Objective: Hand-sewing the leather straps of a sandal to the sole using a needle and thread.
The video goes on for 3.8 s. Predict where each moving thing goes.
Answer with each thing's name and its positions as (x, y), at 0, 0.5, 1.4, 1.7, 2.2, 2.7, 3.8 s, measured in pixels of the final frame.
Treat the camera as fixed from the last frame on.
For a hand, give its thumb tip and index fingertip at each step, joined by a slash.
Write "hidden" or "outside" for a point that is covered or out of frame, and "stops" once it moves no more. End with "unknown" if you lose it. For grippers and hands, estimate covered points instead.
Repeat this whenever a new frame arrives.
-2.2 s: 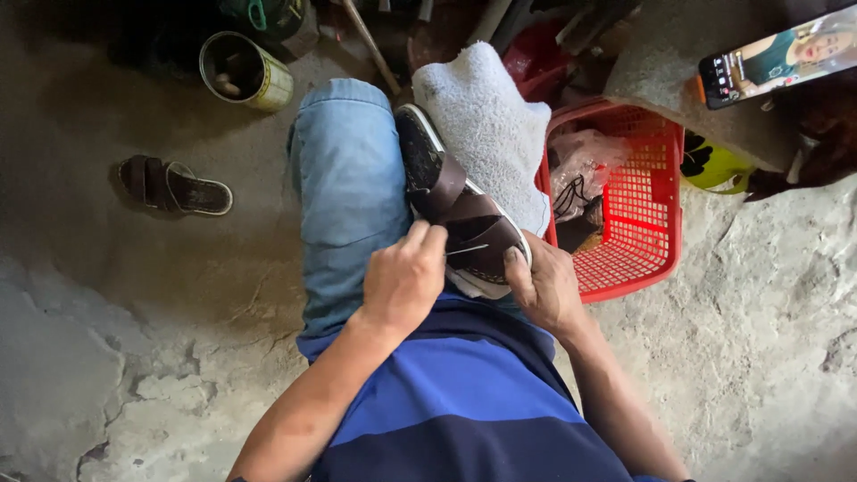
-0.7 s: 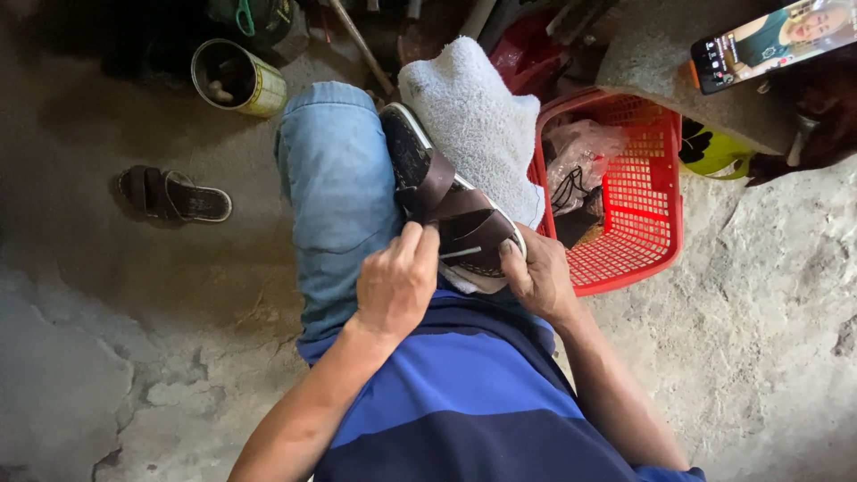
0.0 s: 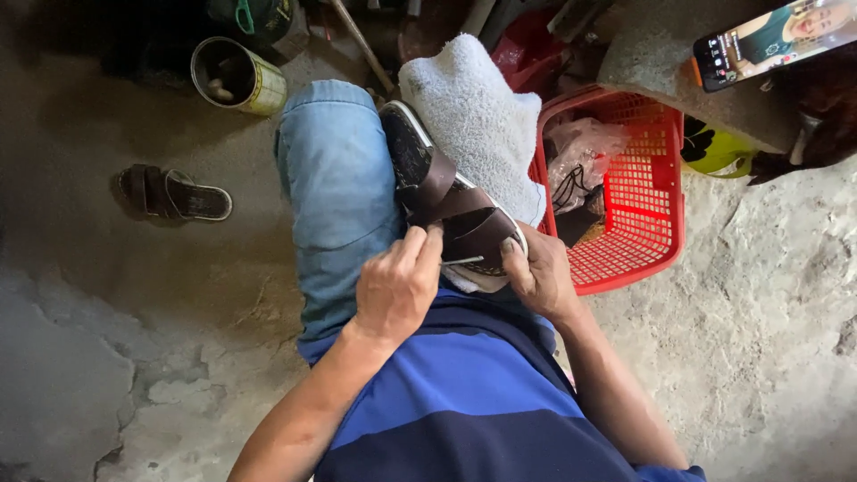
brown leather sandal: (449, 199) (448, 199) (449, 199) (448, 200) (446, 202) (450, 206) (413, 213)
sewing awl needle: (449, 262) (455, 251) (449, 242) (447, 240) (445, 241) (427, 255) (267, 289)
left hand: (429, 238)/(437, 230) (438, 229)/(444, 225) (433, 223)/(438, 217) (428, 222)/(432, 230) (429, 224)/(433, 215) (437, 260)/(437, 259) (303, 265)/(284, 230)
right hand: (506, 244)/(508, 258) (506, 245)/(507, 258) (502, 245)/(505, 260) (503, 246)/(505, 261) (502, 246)/(505, 261) (506, 247)/(506, 262) (542, 232)/(557, 206)

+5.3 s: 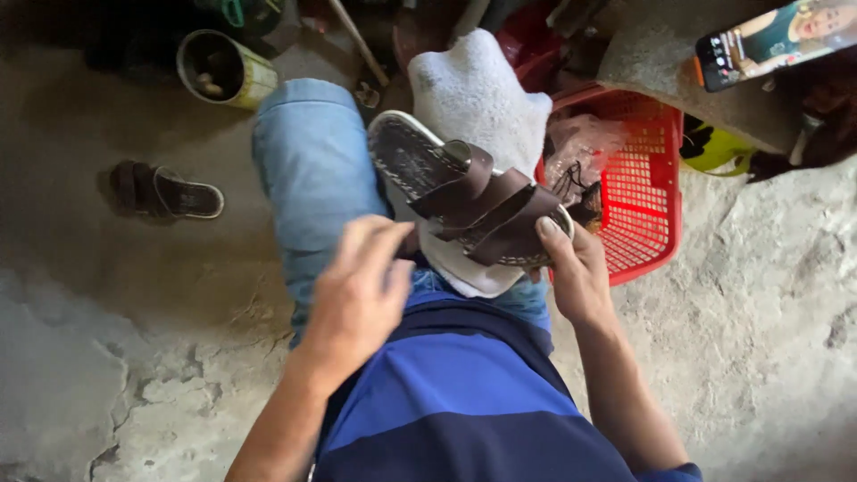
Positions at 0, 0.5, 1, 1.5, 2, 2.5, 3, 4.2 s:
brown leather sandal: (466, 194) (457, 189) (457, 189) (462, 185) (434, 192) (437, 195) (432, 200) (395, 201)
sewing awl needle: (408, 244) (473, 235) (480, 226) (472, 228) (433, 230) (437, 230) hidden hidden
left hand: (410, 263)/(421, 234) (451, 265)/(474, 238) (462, 258)/(484, 229) (445, 259)/(470, 230) (414, 248)/(440, 234) (427, 248)/(449, 231) (422, 244)/(436, 233) (391, 243)/(378, 248)
right hand: (538, 223)/(527, 241) (529, 219)/(519, 238) (530, 223)/(519, 234) (508, 238)/(507, 248) (462, 256)/(466, 236) (460, 251)/(471, 240) (446, 262)/(468, 260) (440, 254)/(428, 218)

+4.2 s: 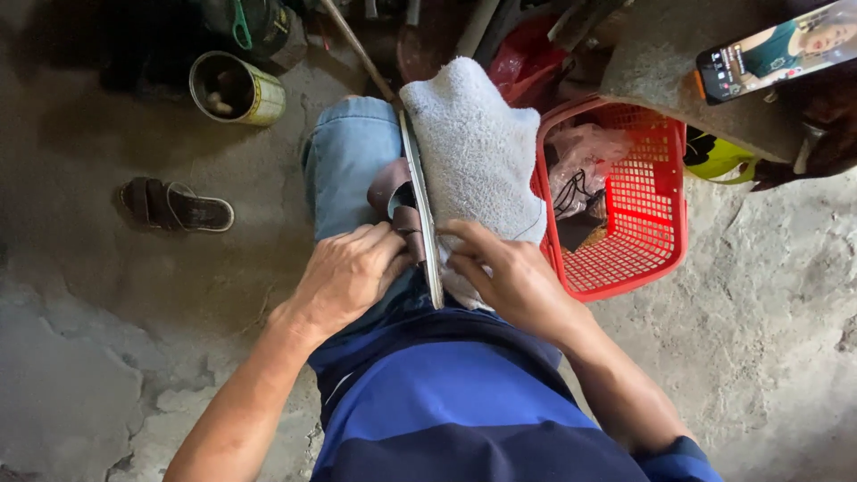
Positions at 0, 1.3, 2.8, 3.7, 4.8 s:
brown leather sandal: (412, 212) (409, 219) (446, 202) (450, 192) (452, 196)
sewing awl needle: hidden (343, 280) (436, 267) (437, 237) (457, 250)
left hand: (408, 252)/(395, 257) (367, 266)/(350, 300) (454, 278)/(411, 279) (430, 246)/(425, 233) (436, 251)/(442, 249)
right hand: (456, 261)/(445, 227) (447, 325)/(452, 290) (465, 245)/(462, 232) (497, 237)/(513, 222) (507, 227)/(509, 263)

